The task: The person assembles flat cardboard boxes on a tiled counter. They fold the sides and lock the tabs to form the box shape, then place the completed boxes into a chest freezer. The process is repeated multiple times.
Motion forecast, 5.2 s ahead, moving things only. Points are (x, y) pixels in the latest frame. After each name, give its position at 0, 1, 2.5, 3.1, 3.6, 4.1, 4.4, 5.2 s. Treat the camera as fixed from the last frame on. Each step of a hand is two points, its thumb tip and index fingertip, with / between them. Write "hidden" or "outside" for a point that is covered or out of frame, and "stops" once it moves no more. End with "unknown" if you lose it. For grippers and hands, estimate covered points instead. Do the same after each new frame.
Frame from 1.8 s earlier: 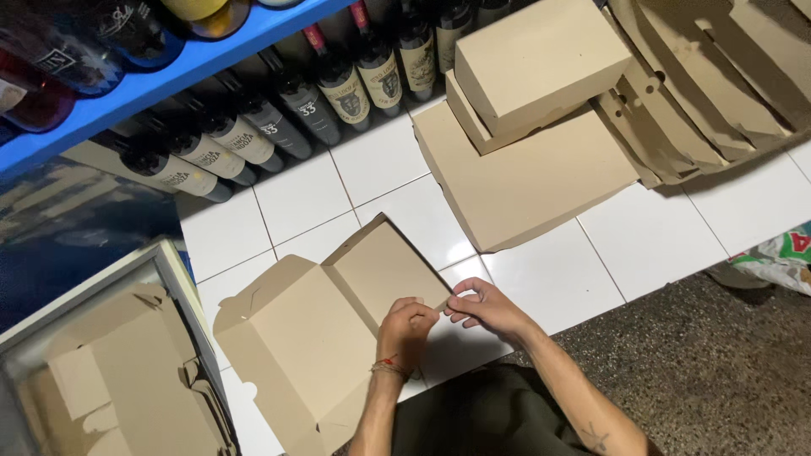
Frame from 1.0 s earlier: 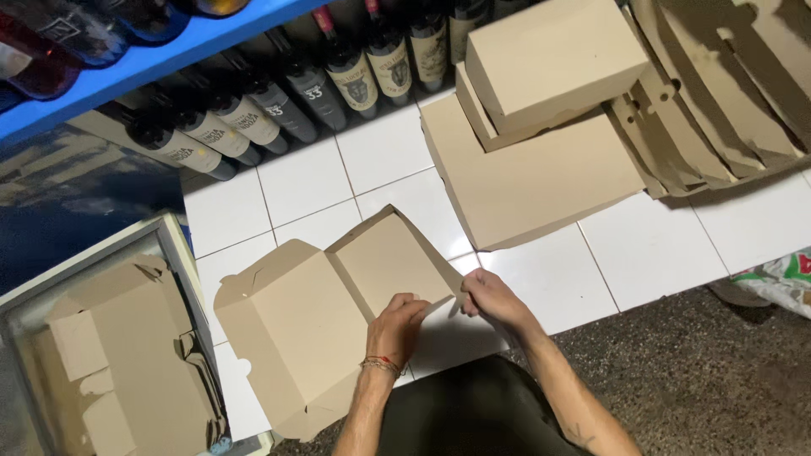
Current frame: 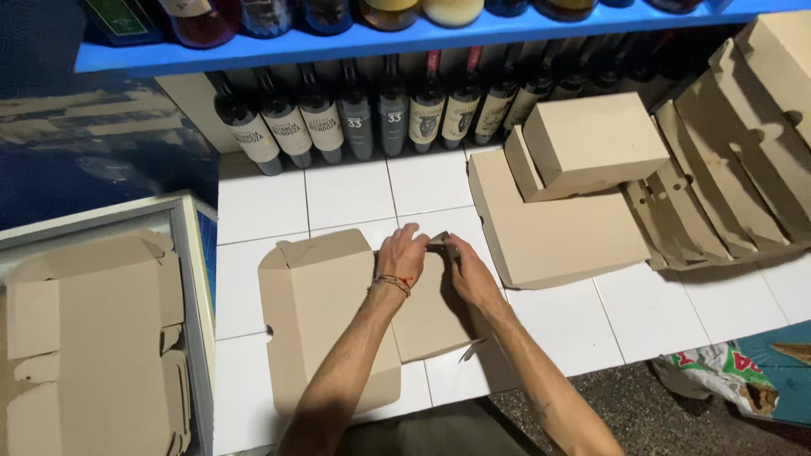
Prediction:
small brown cardboard box: (374, 319) (374, 316) (376, 316) (375, 301) (381, 313) (385, 309) (391, 302) (392, 312)
left hand: (422, 249)/(426, 243) (384, 253)/(396, 238) (382, 258)/(385, 258) (398, 318)/(394, 311) (391, 358)/(411, 352) (402, 360)/(412, 358) (402, 354)/(399, 351) (294, 342)/(267, 322)
right hand: (458, 264)/(446, 238) (462, 240)/(457, 223) (387, 258)/(390, 264) (415, 312)/(421, 308) (449, 351)/(436, 349) (421, 361)/(420, 364) (430, 355)/(440, 367) (479, 373)/(482, 345)

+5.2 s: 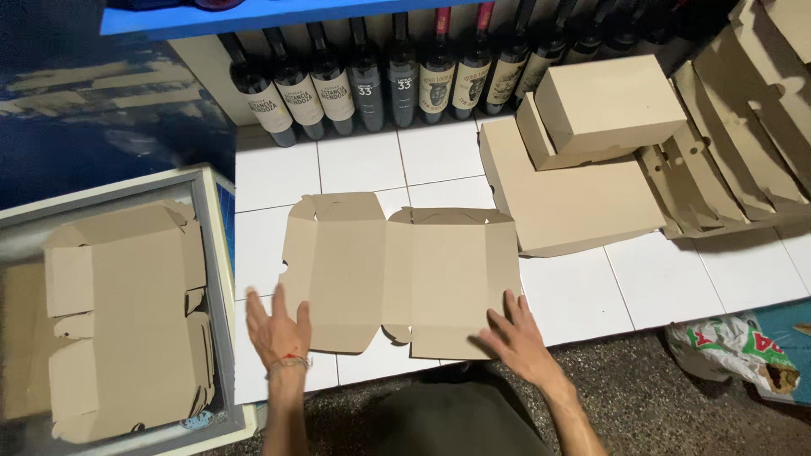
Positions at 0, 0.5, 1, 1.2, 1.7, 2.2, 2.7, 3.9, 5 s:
small brown cardboard box: (399, 276) (400, 288) (382, 306) (378, 317) (348, 313) (165, 332) (82, 341) (113, 311) (113, 311)
left hand: (305, 304)/(279, 285) (295, 334)/(291, 334) (287, 398)/(285, 391) (286, 409)/(290, 398) (274, 432)/(277, 390) (194, 454)/(199, 417) (189, 398)/(197, 413) (210, 415)/(222, 423) unknown
right hand: (483, 334)/(487, 310) (503, 336)/(507, 324) (488, 336)/(474, 354) (466, 344)/(445, 368) (435, 320)/(418, 333) (276, 301)/(288, 309) (177, 293)/(201, 274) (209, 355)/(214, 357) (462, 288)/(453, 288)

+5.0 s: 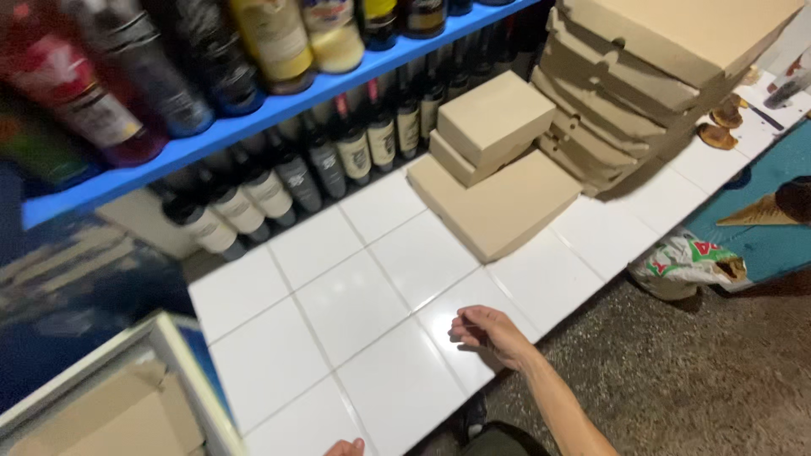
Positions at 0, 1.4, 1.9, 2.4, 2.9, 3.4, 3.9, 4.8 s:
small brown cardboard box: (494, 117) (519, 122) (447, 271) (385, 350) (383, 345) (376, 342) (385, 338) (381, 312)
right hand: (466, 313)/(458, 317) (517, 155)/(532, 166) (479, 291)/(479, 280) (423, 350)/(421, 340) (426, 338)/(427, 341) (438, 315)/(432, 312) (412, 318)/(405, 311) (416, 373)/(395, 370)

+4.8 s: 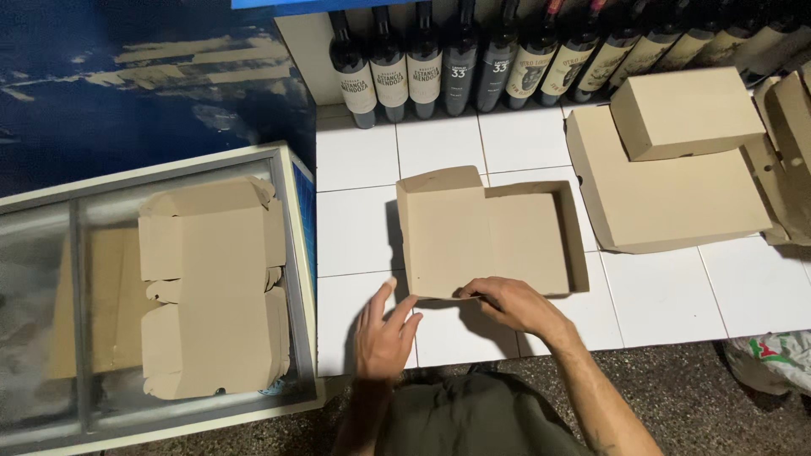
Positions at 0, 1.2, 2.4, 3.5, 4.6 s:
small brown cardboard box: (489, 238) (490, 226) (498, 267) (448, 254) (426, 262)
left hand: (421, 316)/(414, 297) (464, 304)/(467, 300) (410, 237)/(379, 220) (453, 283)/(454, 277) (499, 294)/(491, 304)
right hand: (480, 308)/(462, 295) (471, 296)/(470, 300) (496, 346)/(487, 345) (552, 282)/(542, 270) (517, 277)/(535, 265)

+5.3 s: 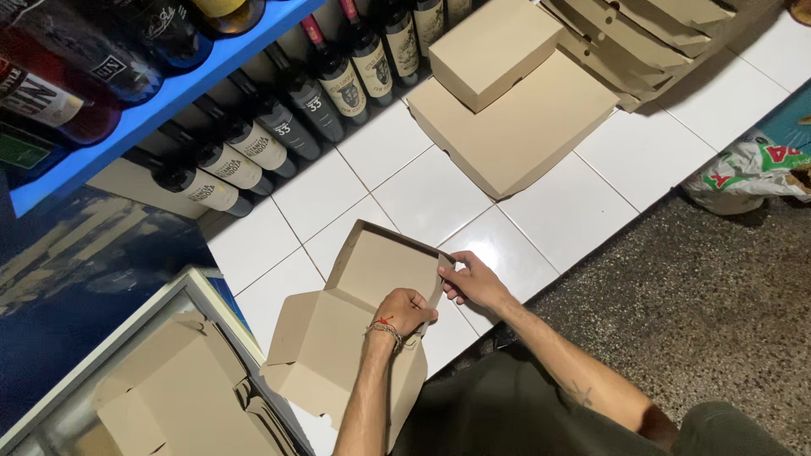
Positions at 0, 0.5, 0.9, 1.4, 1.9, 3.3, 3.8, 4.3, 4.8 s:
small brown cardboard box: (355, 317) (355, 324) (363, 320) (377, 326) (386, 326) (389, 337) stops
left hand: (438, 319)/(427, 317) (428, 311)/(432, 315) (427, 317)/(431, 302) (341, 273)/(346, 267) (363, 272)/(368, 269) (391, 259)/(390, 256) (392, 241)/(391, 242) (389, 240)/(391, 243) (382, 231)/(384, 240)
right hand: (439, 270)/(451, 262) (440, 271)/(449, 263) (444, 269)/(451, 259) (461, 268)/(474, 252) (368, 275)/(372, 264) (388, 243)/(397, 249) (393, 249)/(401, 255) (395, 254)/(405, 258) (397, 256)/(402, 258)

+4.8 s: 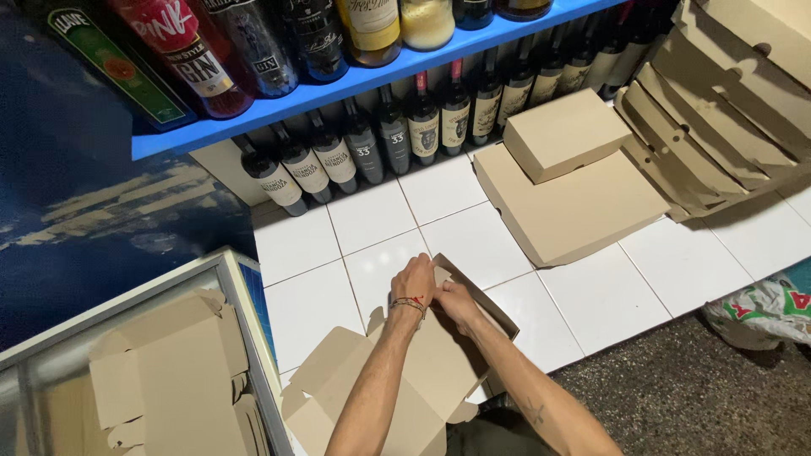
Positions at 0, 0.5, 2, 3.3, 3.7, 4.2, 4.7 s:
small brown cardboard box: (403, 367) (409, 373) (405, 360) (415, 354) (419, 344) (409, 344) (409, 335)
left hand: (431, 264)/(428, 273) (427, 277)/(422, 266) (491, 345)/(491, 345) (509, 382)/(510, 370) (464, 377)/(464, 373) (326, 401)/(298, 390) (336, 411)/(324, 405)
right hand: (431, 292)/(435, 295) (433, 295)/(430, 287) (498, 333)/(497, 351) (537, 323)/(526, 349) (538, 309)/(530, 320) (502, 336)/(509, 343) (491, 363)/(495, 369)

